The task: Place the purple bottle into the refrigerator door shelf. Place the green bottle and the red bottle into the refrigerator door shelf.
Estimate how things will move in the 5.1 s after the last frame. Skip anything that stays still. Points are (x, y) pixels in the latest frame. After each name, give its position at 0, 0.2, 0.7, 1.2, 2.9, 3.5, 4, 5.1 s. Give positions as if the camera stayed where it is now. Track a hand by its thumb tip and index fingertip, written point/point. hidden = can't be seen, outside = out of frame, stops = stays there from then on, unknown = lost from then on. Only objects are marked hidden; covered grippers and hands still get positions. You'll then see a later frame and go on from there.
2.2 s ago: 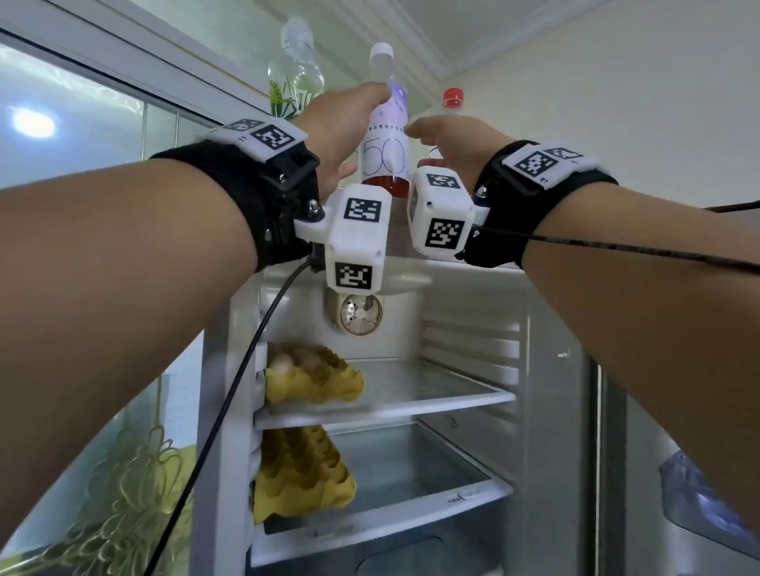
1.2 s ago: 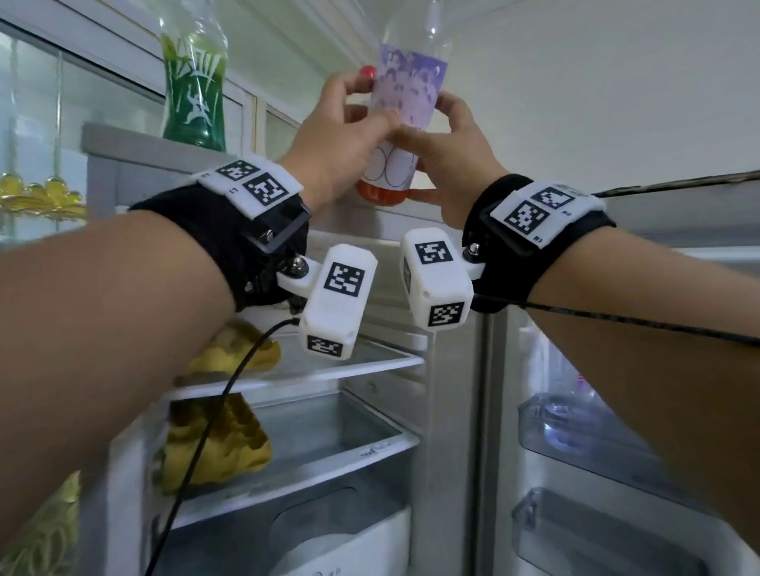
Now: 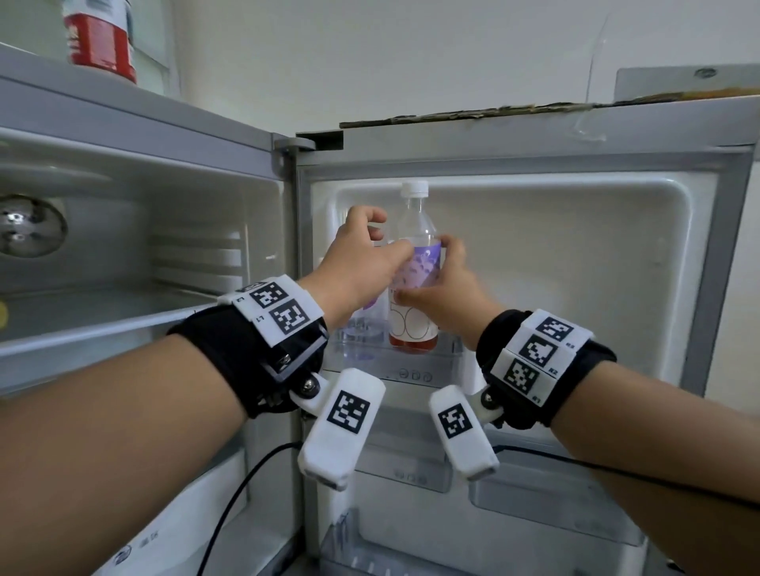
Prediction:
purple-label bottle with white cap: (414, 273) (411, 288) (419, 302) stops
green-label bottle: outside outside outside outside outside outside outside (375, 46)
red-label bottle with red cap: (99, 18) (99, 18) (99, 18) (99, 18) outside outside outside (476, 57)
left hand: (406, 240)/(386, 213) (401, 248)/(386, 226) (380, 236)/(364, 220) (245, 114)/(228, 104) outside outside outside (412, 13)/outside
right hand: (394, 293)/(429, 244) (395, 310)/(426, 262) (386, 234)/(425, 183) (249, 105)/(290, 88) (79, 12)/(78, 4) outside outside (458, 51)/(479, 62)

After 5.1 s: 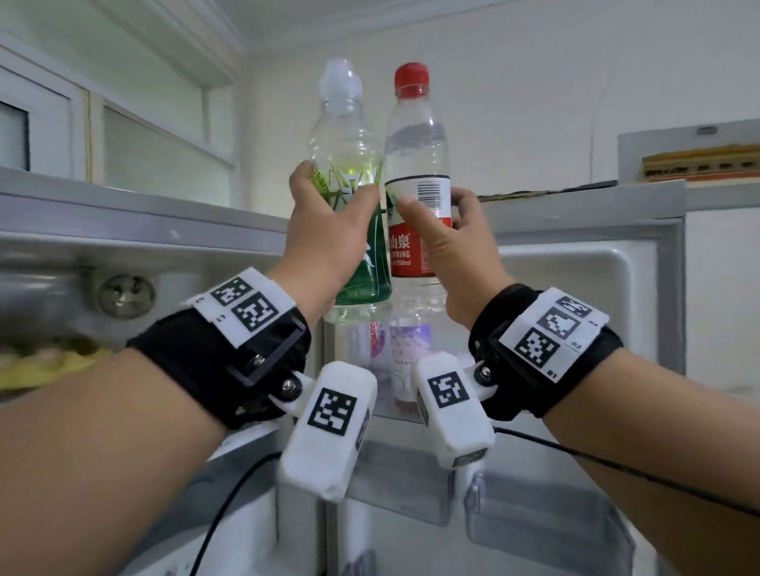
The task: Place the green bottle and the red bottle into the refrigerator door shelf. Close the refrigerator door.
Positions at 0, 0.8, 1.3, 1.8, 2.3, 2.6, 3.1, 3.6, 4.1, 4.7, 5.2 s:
green-label bottle: (349, 200) (481, 300) (494, 382) (500, 425) (502, 438) (490, 431) stops
red-label bottle with red cap: (418, 192) (549, 287) (561, 369) (559, 405) (561, 436) (562, 444) (561, 443) (542, 439) stops
refrigerator door: (505, 451) (505, 451) (505, 451) (505, 451) (505, 451) (505, 451) (505, 451) (505, 451) (505, 451) (431, 491) outside
left hand: (370, 180)/(312, 156) (515, 292)/(463, 263) (521, 389)/(488, 361) (531, 439)/(492, 403) (528, 451)/(483, 411) (521, 451)/(509, 446) (531, 463)/(542, 482) (566, 486)/(592, 524) (566, 522)/(579, 542) outside outside
right hand: (399, 197)/(425, 191) (543, 301)/(571, 274) (546, 386)/(581, 349) (539, 430)/(575, 389) (546, 458)/(575, 421) (547, 465)/(574, 434) (553, 465)/(587, 432) (584, 458)/(610, 420) (598, 504)/(614, 465) outside/(595, 561) outside/(685, 561)

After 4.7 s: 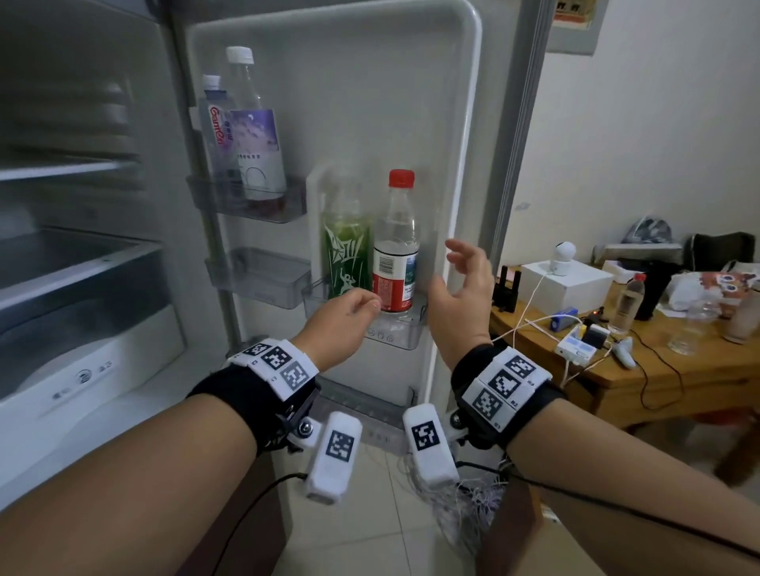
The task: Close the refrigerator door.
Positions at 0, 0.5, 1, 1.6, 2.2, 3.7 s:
refrigerator door: (344, 226) (321, 244) (277, 249) (170, 227) (102, 213) (88, 210)
left hand: (378, 297)/(382, 299) (337, 286)/(342, 250) (228, 242)/(221, 174) (21, 277)/outside outside outside
right hand: (434, 277)/(444, 243) (456, 221)/(498, 156) (411, 135)/(348, 168) (150, 155)/(111, 186) (29, 227)/(37, 121) outside

